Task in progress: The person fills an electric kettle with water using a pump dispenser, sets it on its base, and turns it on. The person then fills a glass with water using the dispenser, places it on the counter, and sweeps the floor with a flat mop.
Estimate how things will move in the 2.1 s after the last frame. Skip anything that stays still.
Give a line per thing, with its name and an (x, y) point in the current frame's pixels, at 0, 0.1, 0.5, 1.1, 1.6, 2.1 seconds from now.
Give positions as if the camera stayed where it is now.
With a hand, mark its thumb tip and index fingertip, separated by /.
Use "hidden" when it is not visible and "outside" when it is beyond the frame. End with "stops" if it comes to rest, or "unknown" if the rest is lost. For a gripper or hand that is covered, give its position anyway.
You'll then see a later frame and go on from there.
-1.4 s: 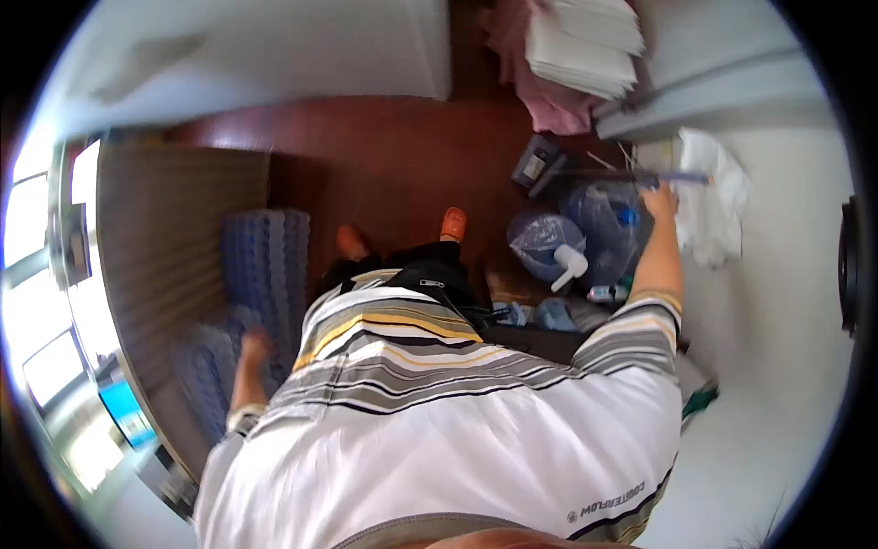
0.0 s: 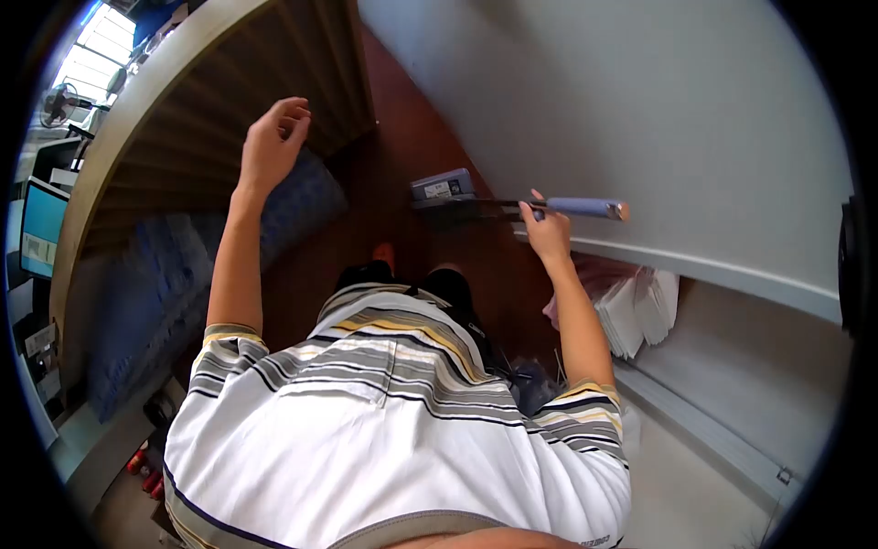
blue-gray long-handled broom and dustpan set: (491, 206) (476, 159) (447, 50) outside outside outside
left hand: (306, 119)/(306, 101) (289, 70)/(289, 54) outside outside outside outside
right hand: (525, 203)/(536, 192) (505, 155)/(515, 146) (454, 39)/(459, 40) outside outside outside

